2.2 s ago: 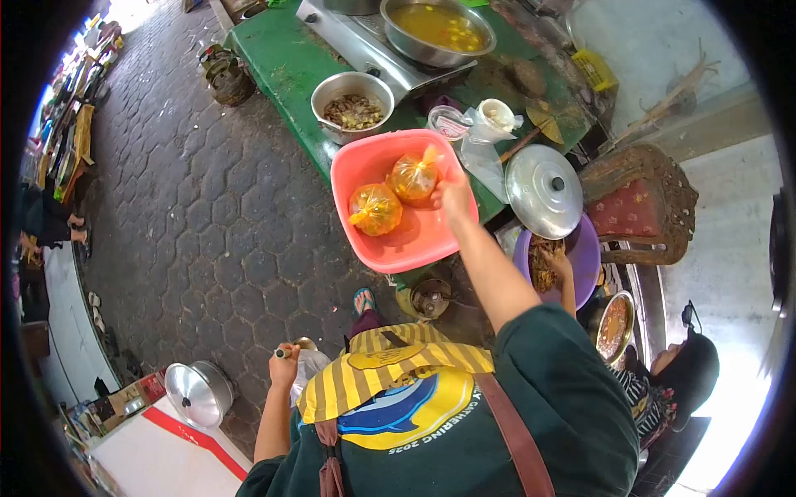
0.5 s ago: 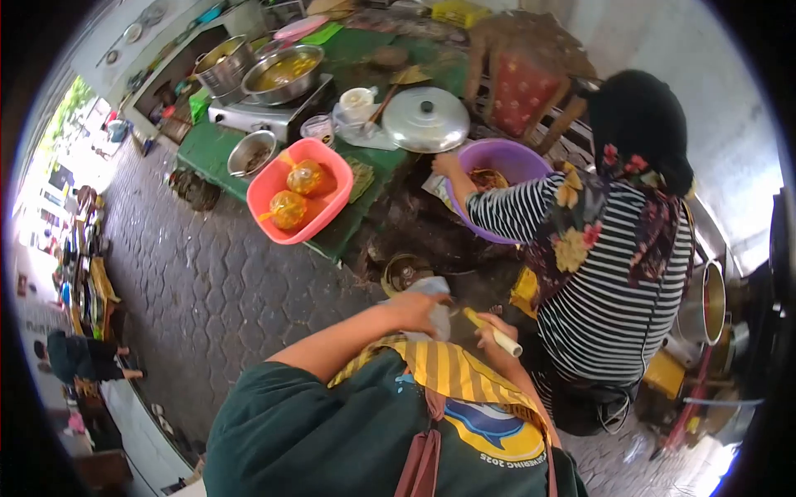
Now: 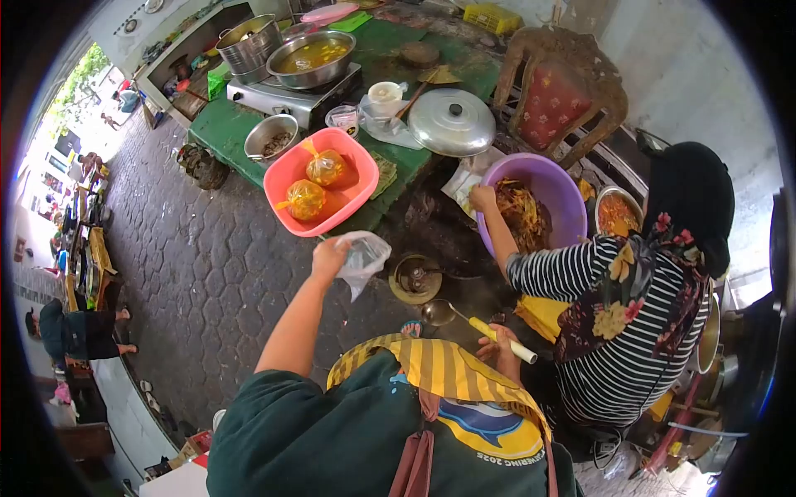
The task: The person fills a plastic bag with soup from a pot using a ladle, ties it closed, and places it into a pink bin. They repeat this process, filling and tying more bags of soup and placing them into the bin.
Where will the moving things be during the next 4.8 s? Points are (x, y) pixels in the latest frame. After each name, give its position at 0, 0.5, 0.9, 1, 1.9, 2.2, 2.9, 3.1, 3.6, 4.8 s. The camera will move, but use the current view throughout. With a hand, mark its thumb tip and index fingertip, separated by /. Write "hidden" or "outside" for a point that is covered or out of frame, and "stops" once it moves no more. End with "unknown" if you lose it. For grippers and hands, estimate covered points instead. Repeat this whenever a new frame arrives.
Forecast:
metal ladle with yellow and cream handle: (475, 324) (480, 332) (484, 328) (488, 323) (559, 341) (576, 345) (647, 284) (650, 261) (637, 243) (649, 265)
clear plastic bag: (363, 260) (385, 277) (379, 293) (375, 296) (387, 270) (412, 245) (538, 214) (551, 214) (567, 209) (607, 213)
left hand: (347, 241)/(343, 239) (373, 259)/(367, 258) (370, 277)/(364, 274) (367, 281)/(361, 278) (372, 257)/(367, 253) (401, 234)/(396, 225) (529, 197)/(524, 196) (544, 198)/(539, 198) (562, 194)/(557, 193) (607, 202)/(599, 200)
right hand: (501, 329)/(491, 329) (523, 340)/(523, 336) (482, 335)/(486, 324) (486, 330)/(490, 321) (583, 334)/(581, 337) (593, 351)/(590, 350) (643, 294)/(647, 290) (648, 268)/(652, 265) (628, 259)/(634, 243) (657, 272)/(654, 273)

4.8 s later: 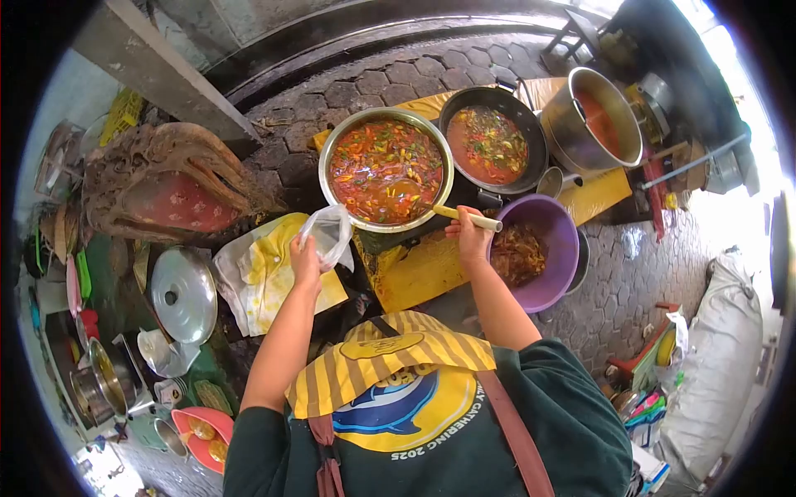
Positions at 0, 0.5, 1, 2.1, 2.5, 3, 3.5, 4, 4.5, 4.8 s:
metal ladle with yellow and cream handle: (442, 211) (434, 198) (392, 232) (430, 208) (442, 210) (420, 213) (435, 202) (437, 213) (438, 202) (409, 224)
clear plastic bag: (327, 236) (361, 221) (348, 231) (331, 261) (347, 247) (355, 235) (344, 236) (347, 245) (354, 239) (356, 242)
left hand: (311, 235)/(306, 234) (346, 213)/(342, 214) (325, 229)/(337, 223) (308, 257)/(316, 257) (323, 241)/(329, 240) (331, 220)/(340, 219) (320, 230)/(327, 229) (325, 235)/(333, 237) (331, 230)/(341, 231) (332, 225)/(342, 224)
right hand: (461, 208)/(460, 207) (463, 191)/(459, 191) (421, 266)/(408, 257) (441, 214)/(441, 211) (463, 204)/(461, 204) (451, 212)/(446, 209) (444, 225)/(442, 219) (447, 210)/(446, 209) (464, 196)/(462, 195) (434, 223)/(431, 222)

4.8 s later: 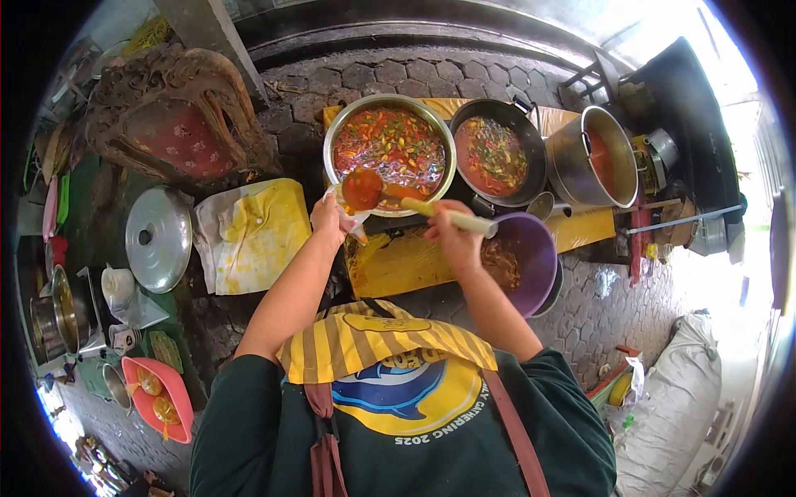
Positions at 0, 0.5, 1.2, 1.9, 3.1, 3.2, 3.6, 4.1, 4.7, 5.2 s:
metal ladle with yellow and cream handle: (413, 204) (430, 201) (434, 209) (424, 212) (421, 208) (426, 207) (432, 203) (390, 233) (417, 204) (428, 200)
left hand: (329, 194)/(339, 195) (322, 197)/(328, 199) (322, 202)/(328, 206) (337, 197)/(345, 199) (323, 204)/(328, 207) (325, 203)/(330, 207) (332, 198)/(337, 200) (327, 191)/(333, 194) (318, 204)/(323, 206) (320, 207)/(326, 207)
right hand: (438, 208)/(434, 207) (430, 228)/(432, 217) (451, 208)/(449, 207) (450, 214)/(447, 213) (434, 207)/(433, 206) (444, 204)/(441, 205) (457, 203)/(453, 204) (400, 282)/(396, 269) (418, 210)/(421, 205) (447, 199)/(444, 199)

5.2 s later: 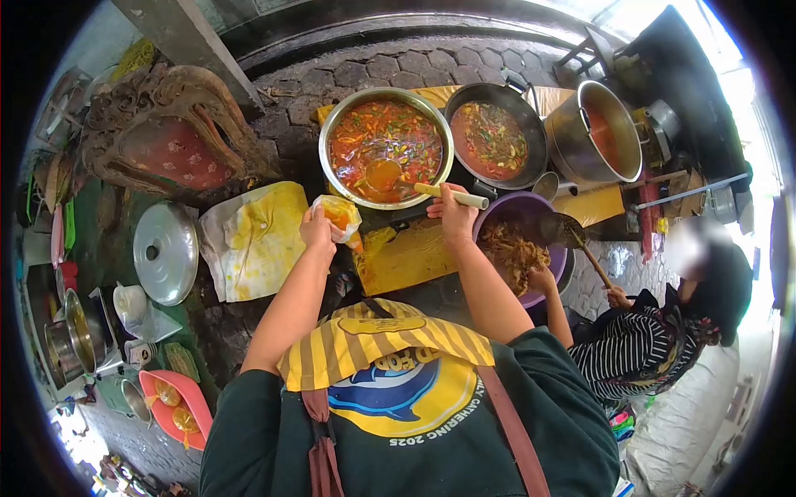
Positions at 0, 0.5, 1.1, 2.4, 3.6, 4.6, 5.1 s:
metal ladle with yellow and cream handle: (424, 189) (376, 230) (407, 191) (402, 198) (422, 190) (372, 243) (416, 180)
right hand: (444, 186)/(441, 186) (389, 257)/(386, 247) (407, 211)/(407, 202) (424, 197)/(422, 197) (434, 185)/(432, 185) (385, 279)/(380, 267) (417, 199)/(419, 190)

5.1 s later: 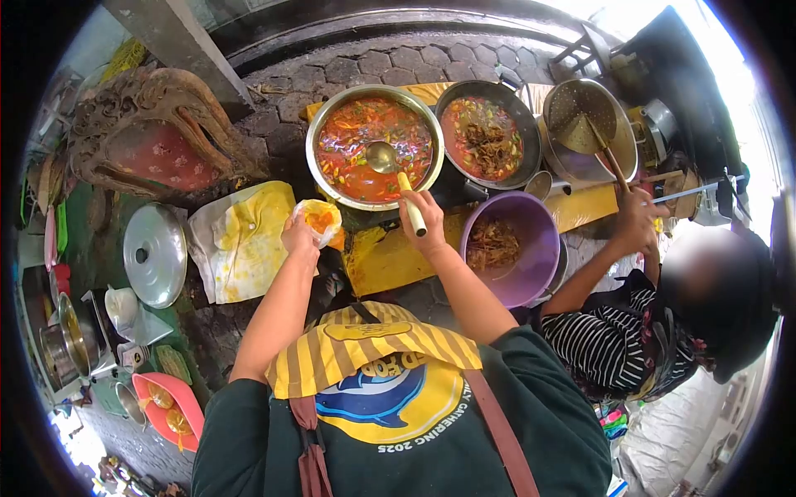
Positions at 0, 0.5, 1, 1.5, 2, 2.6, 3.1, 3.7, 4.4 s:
metal ladle with yellow and cream handle: (403, 183) (389, 191) (406, 189) (371, 224) (370, 233) (394, 195) (415, 192) (325, 284) (346, 259)
clear plastic bag: (321, 222) (322, 225) (326, 223) (332, 226) (317, 218) (317, 229) (323, 229) (313, 238) (258, 332)
left hand: (302, 209)/(304, 206) (303, 209)/(306, 209) (308, 204)/(312, 202) (310, 200)/(314, 201) (296, 205)/(300, 203) (293, 215)/(297, 213) (303, 213)/(306, 214) (285, 214)/(291, 218) (228, 331)/(232, 327)
right hand: (404, 202)/(405, 193) (393, 197)/(395, 192) (425, 185)/(423, 186) (386, 232)/(387, 225) (385, 269)/(383, 261) (394, 209)/(394, 201) (433, 191)/(432, 190) (351, 321)/(339, 312) (371, 248)/(367, 247)

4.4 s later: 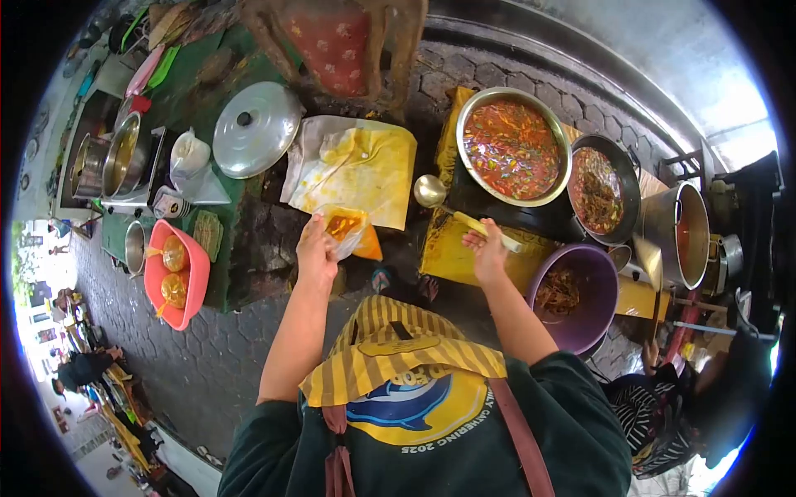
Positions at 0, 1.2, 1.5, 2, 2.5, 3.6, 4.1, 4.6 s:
metal ladle with yellow and cream handle: (463, 219) (370, 201) stops
clear plastic bag: (350, 234) (349, 306) (389, 318) (420, 305) (438, 291) (321, 227) (278, 199) (221, 213)
left hand: (321, 215)/(325, 214) (336, 282)/(339, 279) (380, 296)/(382, 292) (416, 269)/(417, 264) (422, 253)/(426, 250) (253, 189)/(274, 180) (194, 153)/(219, 135) (185, 167)/(193, 157)
right hand: (491, 219)/(485, 219) (339, 287)/(336, 270) (387, 287)/(391, 283) (452, 280)/(451, 273) (478, 258)/(480, 253) (362, 232)/(364, 233) (311, 102)/(293, 110) (214, 56)/(203, 63)

